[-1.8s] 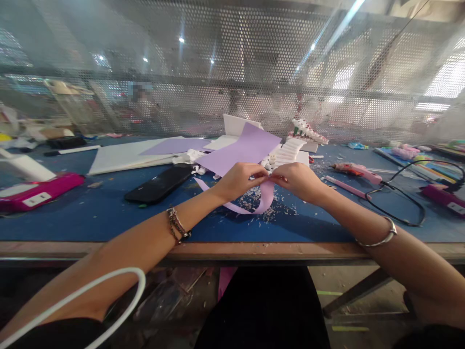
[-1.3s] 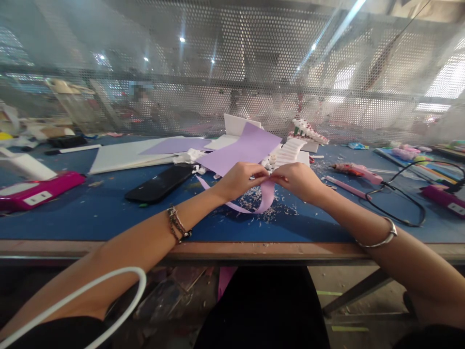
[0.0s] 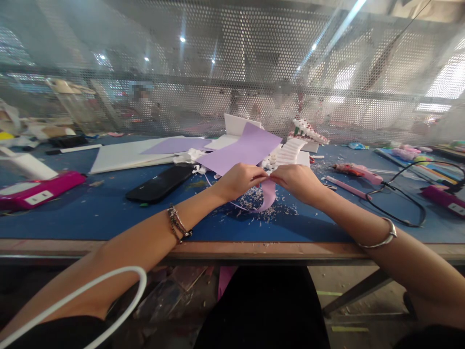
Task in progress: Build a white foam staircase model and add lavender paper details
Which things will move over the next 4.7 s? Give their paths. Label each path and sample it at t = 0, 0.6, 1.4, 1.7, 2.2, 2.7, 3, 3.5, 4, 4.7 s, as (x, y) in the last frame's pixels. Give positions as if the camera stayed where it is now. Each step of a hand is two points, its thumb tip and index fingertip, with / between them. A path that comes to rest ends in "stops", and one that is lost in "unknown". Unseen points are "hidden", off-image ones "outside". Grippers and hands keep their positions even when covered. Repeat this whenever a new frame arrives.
lavender paper strip: (267, 202) (263, 207) (268, 204) (262, 209) (259, 209) (242, 206) (238, 207) stops
left hand: (268, 179)/(267, 181) (268, 177)/(267, 180) (269, 181)/(269, 182) (270, 180)/(268, 181) (271, 176)/(269, 176) (272, 176)/(269, 180) (276, 173)/(270, 178) (273, 175)/(268, 178) (272, 173)/(266, 180) (275, 180)/(269, 182)
right hand: (274, 177)/(273, 180) (275, 175)/(271, 178) (273, 180)/(275, 183) (275, 178)/(276, 182) (275, 175)/(275, 179) (273, 174)/(273, 175) (275, 177)/(271, 172) (268, 179)/(265, 168) (267, 187)/(264, 170) (271, 181)/(269, 176)

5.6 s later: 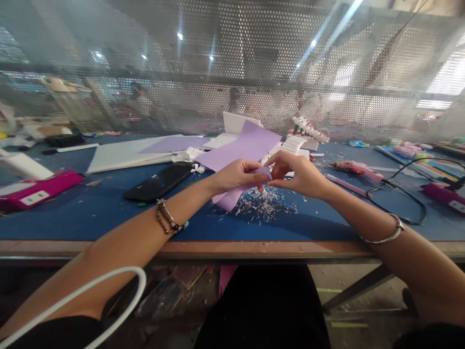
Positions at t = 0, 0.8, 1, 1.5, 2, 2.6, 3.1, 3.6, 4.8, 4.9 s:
lavender paper strip: (229, 201) (232, 201) (231, 202) (229, 202) (229, 202) (236, 206) stops
right hand: (269, 185)/(268, 169) (275, 173)/(270, 166) (270, 173)/(275, 173) (273, 172)/(277, 181) (274, 174)/(277, 181) (269, 185)/(272, 189) (271, 182)/(271, 184) (272, 179)/(271, 186) (270, 182)/(275, 185) (270, 182)/(275, 186)

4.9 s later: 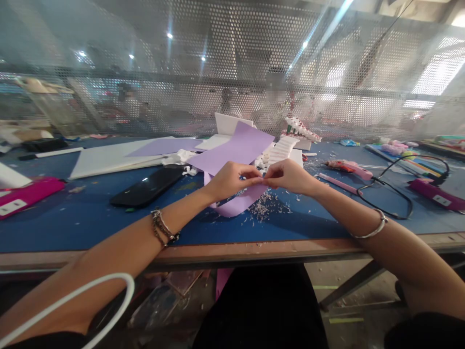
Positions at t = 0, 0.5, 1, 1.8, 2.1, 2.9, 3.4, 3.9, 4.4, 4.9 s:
lavender paper strip: (232, 207) (234, 205) (237, 208) (237, 207) (236, 206) (229, 204) (225, 191) (240, 189) (261, 156) (236, 186)
left hand: (264, 181)/(262, 181) (264, 181)/(262, 181) (263, 178)/(262, 178) (263, 176)/(261, 178) (263, 175)/(262, 176) (261, 180)/(264, 181) (249, 183)/(261, 176) (283, 170)/(274, 179) (280, 163)/(273, 169) (277, 161)/(264, 171)
right hand: (263, 183)/(268, 186) (263, 183)/(268, 183) (262, 179)/(270, 187) (260, 180)/(267, 182) (260, 181)/(269, 180) (261, 189)/(254, 176) (264, 185)/(257, 172) (274, 173)/(262, 163) (274, 165)/(269, 156) (269, 169)/(267, 151)

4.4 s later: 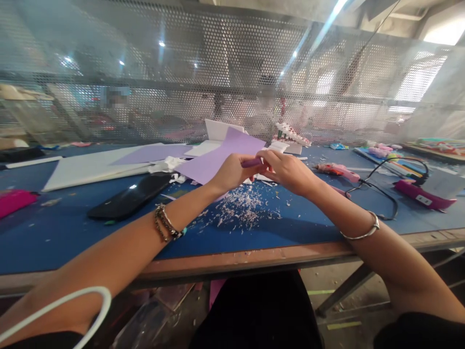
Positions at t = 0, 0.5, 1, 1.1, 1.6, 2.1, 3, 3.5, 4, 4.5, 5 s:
lavender paper strip: (248, 163) (222, 193) (246, 164) (245, 164) (227, 195) (226, 196) (228, 196) (225, 201) (224, 199) (222, 197) (220, 196)
left hand: (268, 169)/(261, 175) (263, 168)/(252, 177) (266, 169)/(263, 170) (265, 168)/(263, 170) (263, 170)/(258, 178) (265, 163)/(258, 170) (261, 166)/(263, 169) (264, 170)/(261, 175) (263, 168)/(262, 176) (262, 167)/(256, 179) (262, 165)/(261, 177)
right hand: (262, 171)/(258, 163) (256, 176)/(254, 158) (261, 169)/(261, 166) (262, 168)/(260, 166) (256, 180)/(253, 162) (261, 167)/(257, 161) (257, 177)/(257, 161) (260, 172)/(263, 167) (258, 180)/(255, 166) (258, 182)/(256, 163) (262, 175)/(261, 166)

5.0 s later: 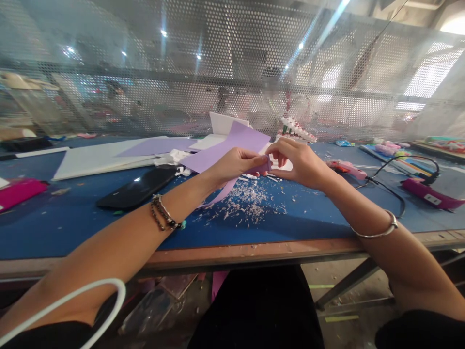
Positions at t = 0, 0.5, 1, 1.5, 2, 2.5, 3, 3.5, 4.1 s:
lavender paper strip: (227, 189) (227, 188) (234, 191) (246, 194) (249, 194) (247, 195) (240, 190) (235, 193) (221, 178)
left hand: (270, 159)/(268, 171) (271, 160)/(268, 169) (268, 158)/(267, 161) (269, 164)/(265, 164) (267, 163)/(267, 162) (267, 163)/(269, 161) (269, 162)/(266, 163) (267, 166)/(267, 168) (251, 167)/(252, 173)
right hand: (270, 170)/(269, 160) (273, 168)/(267, 153) (265, 163)/(270, 160) (270, 166)/(271, 165) (269, 165)/(269, 167) (269, 165)/(269, 170) (267, 165)/(275, 166) (269, 179)/(258, 161) (269, 172)/(268, 159)

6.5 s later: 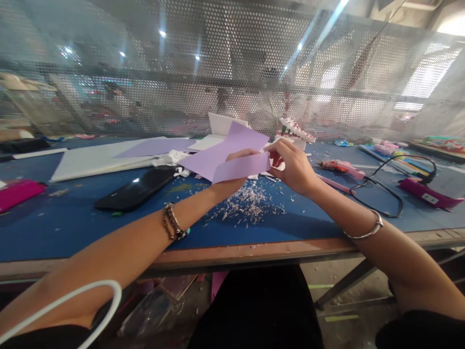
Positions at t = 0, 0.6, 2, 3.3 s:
lavender paper strip: (240, 168) (236, 196) (243, 180) (233, 165)
left hand: (261, 161)/(261, 162) (268, 164)/(266, 169) (258, 155)/(252, 167) (246, 147)/(234, 161)
right hand: (267, 165)/(266, 154) (265, 173)/(254, 168) (268, 156)/(272, 142) (270, 167)/(275, 151)

